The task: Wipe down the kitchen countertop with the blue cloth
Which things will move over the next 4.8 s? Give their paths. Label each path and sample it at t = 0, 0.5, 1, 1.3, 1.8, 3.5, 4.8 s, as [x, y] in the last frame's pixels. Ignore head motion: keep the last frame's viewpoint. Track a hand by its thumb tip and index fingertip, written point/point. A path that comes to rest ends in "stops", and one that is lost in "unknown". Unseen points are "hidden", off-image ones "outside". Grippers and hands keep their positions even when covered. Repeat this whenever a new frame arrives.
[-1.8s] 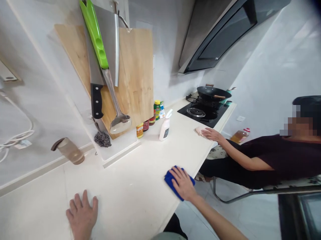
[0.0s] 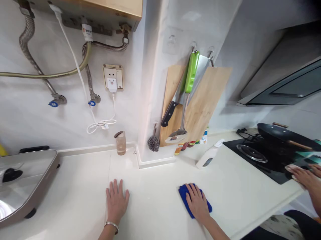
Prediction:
blue cloth: [195, 200] [174, 176] [144, 193] [141, 203] [144, 198] [127, 164] outside
left hand: [126, 191]/[121, 181] [126, 191]/[122, 181] [125, 191]/[121, 181] [124, 192]/[121, 182] [149, 198]/[147, 187] [133, 164]/[130, 157] outside
right hand: [187, 195]/[186, 185] [168, 170]/[172, 166] [135, 191]/[138, 180] [149, 201]/[148, 188] [198, 215]/[196, 204] [199, 217]/[198, 204] [203, 216]/[199, 204]

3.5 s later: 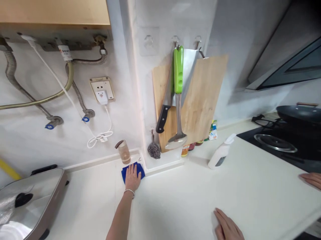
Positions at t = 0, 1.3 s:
blue cloth: [133, 173] outside
left hand: [139, 173]/[136, 165] outside

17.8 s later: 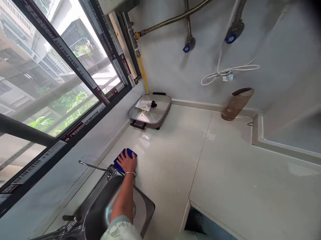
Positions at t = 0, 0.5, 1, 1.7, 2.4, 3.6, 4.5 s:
blue cloth: [125, 161] [116, 151] [128, 159] [181, 182] outside [177, 190] outside
left hand: [132, 154]/[125, 150] [123, 145]/[117, 143] [136, 152]/[128, 148] [193, 182]/[185, 167] outside [188, 191]/[182, 176] outside/[168, 239]

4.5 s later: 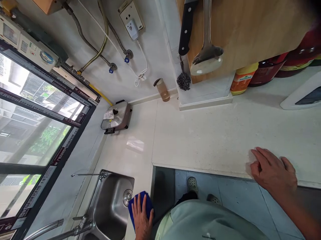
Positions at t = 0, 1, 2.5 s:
blue cloth: [140, 210] [140, 152] [189, 127]
left hand: [148, 209]/[145, 194] [145, 148]/[141, 143] [198, 132]/[200, 122]
right hand: [256, 163]/[254, 150] [255, 162]/[253, 148] [256, 156]/[251, 141]

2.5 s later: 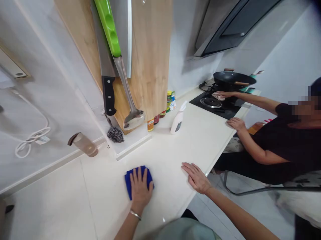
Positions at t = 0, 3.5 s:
blue cloth: [139, 182] [161, 155]
left hand: [149, 183]/[146, 170] [117, 197]/[110, 188]
right hand: [190, 177]/[181, 168] [154, 154]/[153, 146]

